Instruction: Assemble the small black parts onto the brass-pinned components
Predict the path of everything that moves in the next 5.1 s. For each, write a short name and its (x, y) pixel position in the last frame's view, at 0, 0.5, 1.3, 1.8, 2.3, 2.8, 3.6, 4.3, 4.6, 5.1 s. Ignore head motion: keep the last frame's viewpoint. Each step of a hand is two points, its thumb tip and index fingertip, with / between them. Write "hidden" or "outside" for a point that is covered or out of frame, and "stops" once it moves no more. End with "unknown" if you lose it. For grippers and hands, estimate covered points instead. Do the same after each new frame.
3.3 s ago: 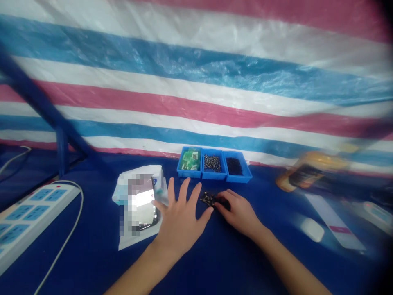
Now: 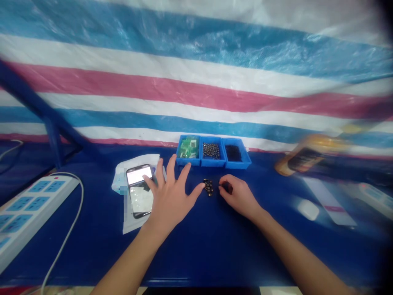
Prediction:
small black brass-pinned component: hidden hidden hidden hidden hidden hidden (215, 189) (215, 190) (218, 188) (227, 181)
left hand: (200, 183)/(190, 165) (195, 177)/(184, 165) (212, 194)/(215, 185) (212, 193)/(215, 189) (210, 191)/(212, 188) (211, 191)/(213, 188) (214, 191)/(216, 195) (215, 190)/(212, 200) (212, 187)/(212, 199) (214, 193)/(215, 197)
right hand: (223, 188)/(220, 186) (223, 184)/(216, 183) (221, 183)/(222, 184) (224, 176)/(232, 190) (221, 181)/(222, 174) (219, 187)/(217, 185) (218, 195)/(213, 193) (219, 196)/(214, 194) (223, 190)/(222, 196) (230, 173)/(235, 191)

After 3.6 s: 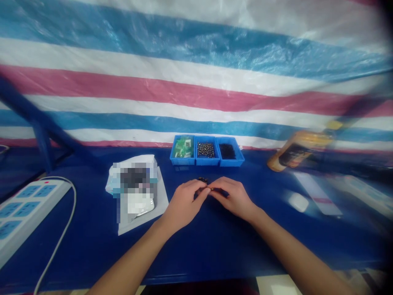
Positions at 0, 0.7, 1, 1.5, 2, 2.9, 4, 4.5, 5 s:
small black brass-pinned component: (209, 187) (209, 187) (212, 186) (221, 178) (219, 178) hidden hidden hidden hidden
left hand: (208, 189)/(210, 193) (209, 188)/(207, 197) (206, 184)/(207, 196) (209, 191)/(210, 194) (211, 196)/(212, 198) (196, 192)/(202, 183) (203, 192)/(207, 182) (203, 191)/(202, 182) (202, 192)/(202, 184)
right hand: (212, 192)/(207, 191) (213, 193)/(208, 191) (216, 187)/(216, 192) (223, 170)/(229, 188) (221, 170)/(227, 187) (206, 189)/(204, 178) (210, 190)/(206, 187) (212, 189)/(210, 186) (212, 188)/(209, 185)

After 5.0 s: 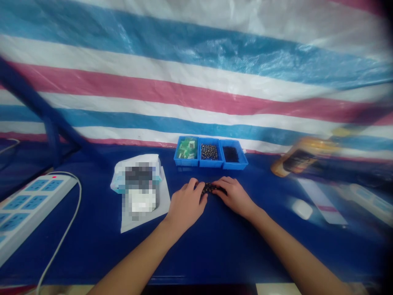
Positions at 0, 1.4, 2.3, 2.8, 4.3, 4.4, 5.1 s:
right hand: (214, 190)/(212, 187) (224, 185)/(222, 185) (228, 182)/(233, 190) (227, 178)/(235, 190) (214, 193)/(212, 192) (215, 192)/(213, 191) (214, 194)/(218, 193)

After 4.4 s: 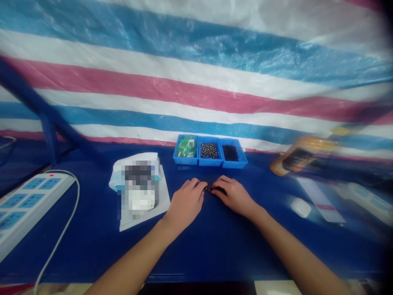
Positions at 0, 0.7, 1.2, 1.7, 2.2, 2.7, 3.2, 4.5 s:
small black brass-pinned component: hidden (213, 191) (215, 188) (214, 183) (216, 185) (219, 190) hidden hidden
right hand: (214, 191)/(212, 190) (214, 192)/(217, 192) (218, 189)/(216, 190) (218, 185)/(213, 184) (217, 185)/(228, 195) (217, 183)/(226, 196) (230, 168)/(224, 167) (215, 188)/(211, 187)

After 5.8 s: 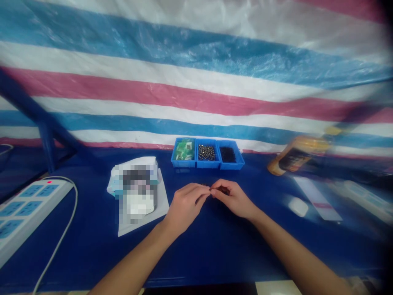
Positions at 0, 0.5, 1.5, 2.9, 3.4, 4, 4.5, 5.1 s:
small black brass-pinned component: (211, 190) (218, 164) hidden hidden hidden hidden hidden hidden
left hand: (208, 193)/(211, 195) (207, 192)/(206, 195) (199, 194)/(202, 192) (201, 196)/(204, 190) stops
right hand: (212, 192)/(211, 194) (225, 174)/(220, 175) (211, 192)/(207, 193) (222, 184)/(210, 181) (218, 186)/(211, 186) (215, 191)/(211, 191) (218, 187)/(219, 191) (220, 177)/(223, 189)

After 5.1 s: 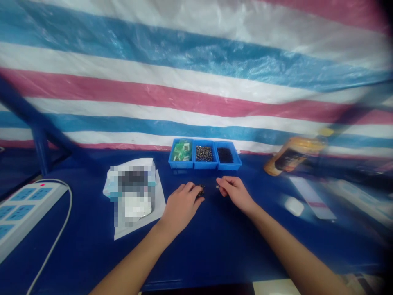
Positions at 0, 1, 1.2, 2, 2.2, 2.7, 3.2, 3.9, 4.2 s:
small black brass-pinned component: hidden (203, 191) (205, 190) (211, 189) (215, 168) hidden hidden hidden hidden
small black brass-pinned component: hidden hidden hidden hidden hidden (207, 187) (211, 186) (213, 186) (219, 180)
left hand: (201, 197)/(202, 192) (198, 195)/(201, 193) (198, 192)/(201, 192) (199, 190)/(201, 189) (196, 191)/(195, 191) (193, 197)/(195, 197) stops
right hand: (218, 178)/(221, 190) (209, 195)/(203, 192) (210, 194)/(203, 184) (213, 184)/(220, 197) (219, 176)/(215, 173) (210, 190)/(208, 185) (215, 188)/(210, 187) (215, 187)/(221, 194) (221, 175)/(220, 183)

